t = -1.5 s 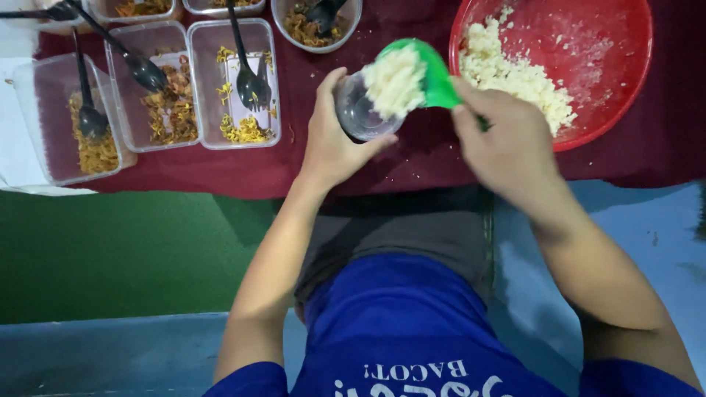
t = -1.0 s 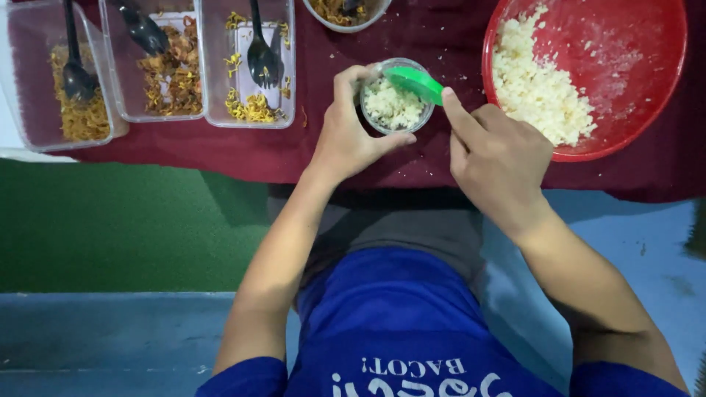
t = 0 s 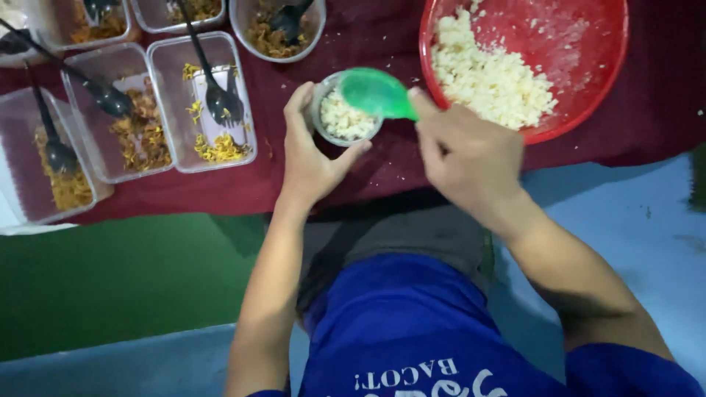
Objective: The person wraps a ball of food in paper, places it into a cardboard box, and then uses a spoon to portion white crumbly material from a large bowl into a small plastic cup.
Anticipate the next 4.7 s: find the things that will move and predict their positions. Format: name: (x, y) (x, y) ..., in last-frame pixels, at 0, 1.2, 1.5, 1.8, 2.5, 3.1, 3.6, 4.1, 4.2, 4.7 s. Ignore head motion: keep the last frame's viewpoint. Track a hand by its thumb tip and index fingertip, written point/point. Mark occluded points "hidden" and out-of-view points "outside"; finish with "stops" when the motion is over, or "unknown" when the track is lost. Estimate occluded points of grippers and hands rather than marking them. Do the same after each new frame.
green plastic spoon: (386, 96) (501, 55) (502, 53) (396, 84) (358, 101) (356, 119) (359, 102) (356, 103) (356, 99) (392, 89)
left hand: (367, 144)/(308, 86) (429, 147)/(405, 94) (369, 148)/(304, 86) (368, 148)/(315, 87) (361, 151)/(306, 96) (364, 148)/(310, 94) (364, 149)/(308, 94) (364, 148)/(310, 95) (364, 149)/(311, 96) (353, 152)/(317, 96)
right hand: (426, 113)/(409, 102) (522, 71)/(511, 56) (526, 72)/(514, 52) (423, 104)/(412, 73) (403, 112)/(383, 104) (398, 133)/(377, 117) (401, 120)/(381, 103) (399, 121)/(378, 104) (399, 112)/(380, 102) (421, 117)/(419, 82)

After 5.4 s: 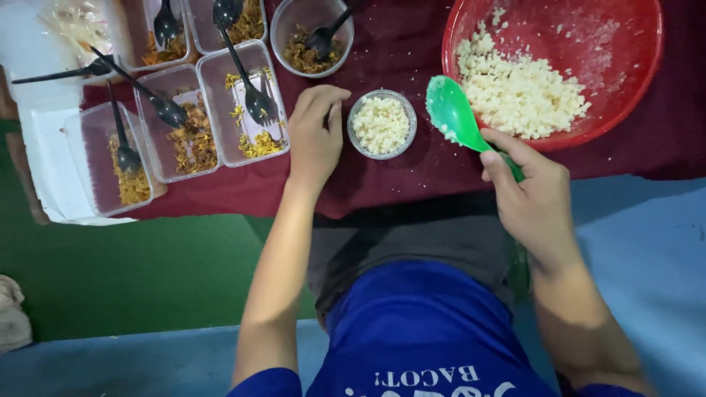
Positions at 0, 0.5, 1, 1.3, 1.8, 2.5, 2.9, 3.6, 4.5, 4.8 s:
green plastic spoon: (463, 125) (434, 156) (396, 125) (390, 126) (389, 126) (396, 137) (392, 134) (401, 134) (570, 77) (620, 51)
small clear plastic cup: (382, 125) (382, 125) (382, 125) (378, 130) (374, 130) (374, 134) (377, 134) (378, 133) (353, 115) (332, 111)
left hand: (332, 104)/(346, 95) (304, 146)/(302, 139) (402, 170)/(336, 114) (401, 163)/(343, 99) (385, 167)/(350, 93) (382, 171)/(356, 107) (382, 171)/(358, 107) (390, 171)/(354, 107) (367, 143)/(320, 100) (371, 139)/(329, 114)
right hand: (490, 153)/(483, 131) (465, 171)/(453, 157) (423, 141)/(424, 141) (416, 139)/(427, 148) (416, 141)/(419, 142) (418, 138)/(432, 137) (419, 146)/(421, 149) (428, 142)/(427, 140) (588, 113)/(587, 117) (607, 90)/(631, 110)

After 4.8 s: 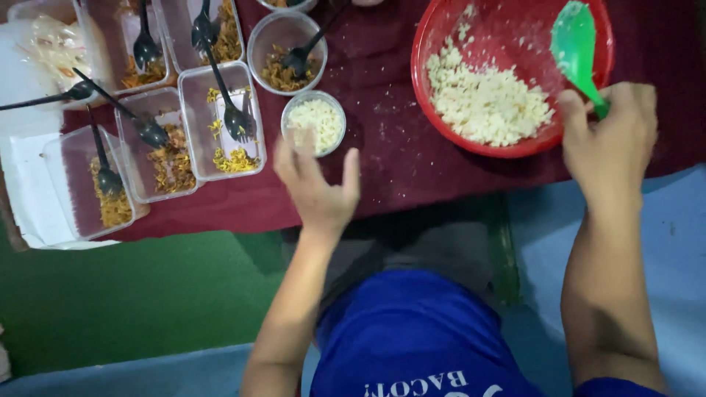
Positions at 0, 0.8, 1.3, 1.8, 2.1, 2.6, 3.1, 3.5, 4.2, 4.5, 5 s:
green plastic spoon: (579, 61) (481, 137) (456, 90) (437, 85) (440, 79) (432, 81) (427, 77) (431, 86) (424, 93) (429, 104) (452, 84)
large red bowl: (512, 62) (430, 104) (429, 104) (427, 101) (424, 101) (423, 102) (436, 126) (434, 133) (429, 130) (431, 128) (422, 126)
left hand: (351, 151)/(309, 129) (363, 160)/(329, 122) (379, 160)/(378, 167) (406, 195)/(341, 134) (396, 189)/(335, 128) (379, 174)/(338, 122) (352, 144)/(344, 109) (348, 140)/(356, 104) (352, 131)/(352, 100) (348, 131)/(344, 105) (357, 174)/(354, 186)
right hand: (571, 97)/(594, 115) (504, 159)/(514, 177) (484, 109)/(483, 99) (469, 106)/(464, 89) (463, 93)/(462, 72) (466, 86)/(451, 72) (459, 81)/(451, 68) (485, 73)/(446, 69) (453, 111)/(435, 94) (470, 123)/(449, 105) (492, 105)/(473, 76)

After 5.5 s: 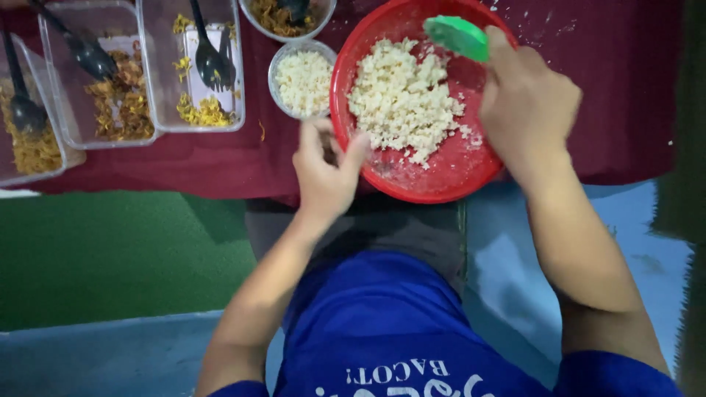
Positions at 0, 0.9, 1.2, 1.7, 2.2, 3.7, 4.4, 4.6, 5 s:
green plastic spoon: (464, 39) (417, 113) (424, 112) (425, 150) (419, 162) (408, 87) (435, 97) (476, 68) (448, 78)
large red bowl: (426, 98) (428, 100) (432, 102) (435, 104) (438, 105) (438, 115) (437, 113) stops
left hand: (364, 137)/(338, 138) (349, 124)/(341, 147) (353, 125)/(343, 150) (349, 130)/(333, 159) (354, 132)/(334, 161) (347, 129)/(341, 158) stops
right hand: (494, 71)/(493, 28) (448, 129)/(439, 115) (456, 131)/(440, 116) (471, 166)/(445, 141) (459, 176)/(438, 153) (438, 107)/(425, 83) (463, 139)/(458, 109) (500, 104)/(498, 67) (477, 110)/(475, 80)

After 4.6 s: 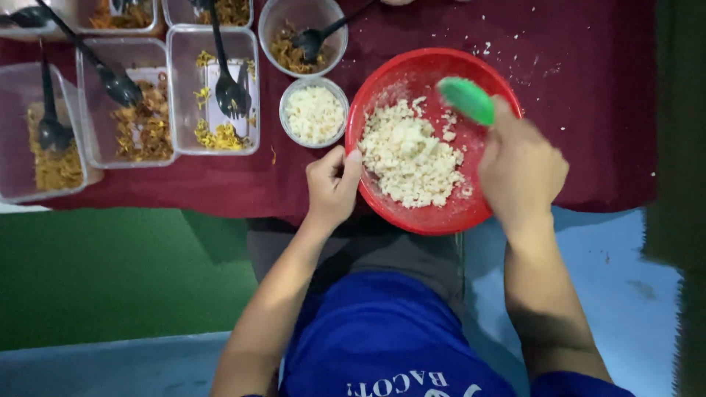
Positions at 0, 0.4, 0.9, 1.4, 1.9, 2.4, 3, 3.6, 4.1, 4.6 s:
green plastic spoon: (472, 103) (447, 111) (454, 119) (430, 150) (418, 135) (433, 119) (432, 113) (437, 113) (445, 157) (461, 176)
right hand: (494, 135)/(492, 102) (473, 140)/(471, 113) (478, 145)/(471, 122) (469, 174)/(454, 142) (456, 155)/(434, 126) (464, 137)/(454, 113) (468, 140)/(451, 109) (466, 136)/(455, 107) (473, 182)/(465, 151) (492, 195)/(483, 170)

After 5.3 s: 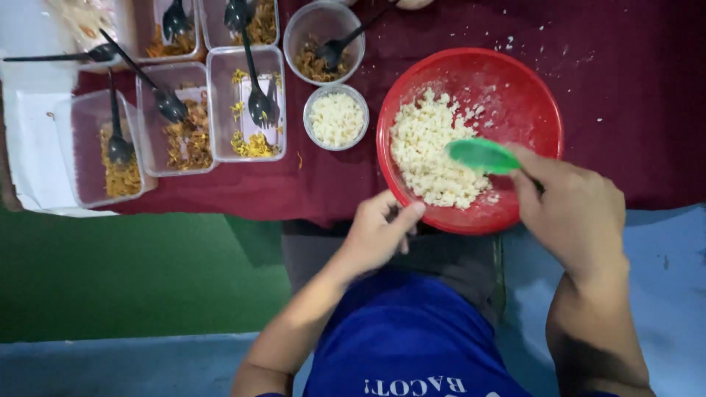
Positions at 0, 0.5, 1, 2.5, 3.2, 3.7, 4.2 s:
green plastic spoon: (489, 158) (466, 143) (440, 135) (427, 117) (436, 107) (435, 107) (429, 109)
large red bowl: (470, 141) (467, 126) (466, 122) (463, 117) stops
left hand: (419, 206)/(416, 214) (382, 156)/(384, 175) (387, 147)/(381, 152) (394, 159)/(383, 171) stops
right hand: (522, 176)/(508, 148) (499, 164)/(486, 152) (470, 151)/(458, 135) (457, 135)/(444, 114) (462, 125)/(452, 101) (462, 128)/(453, 105) (459, 132)/(447, 116)

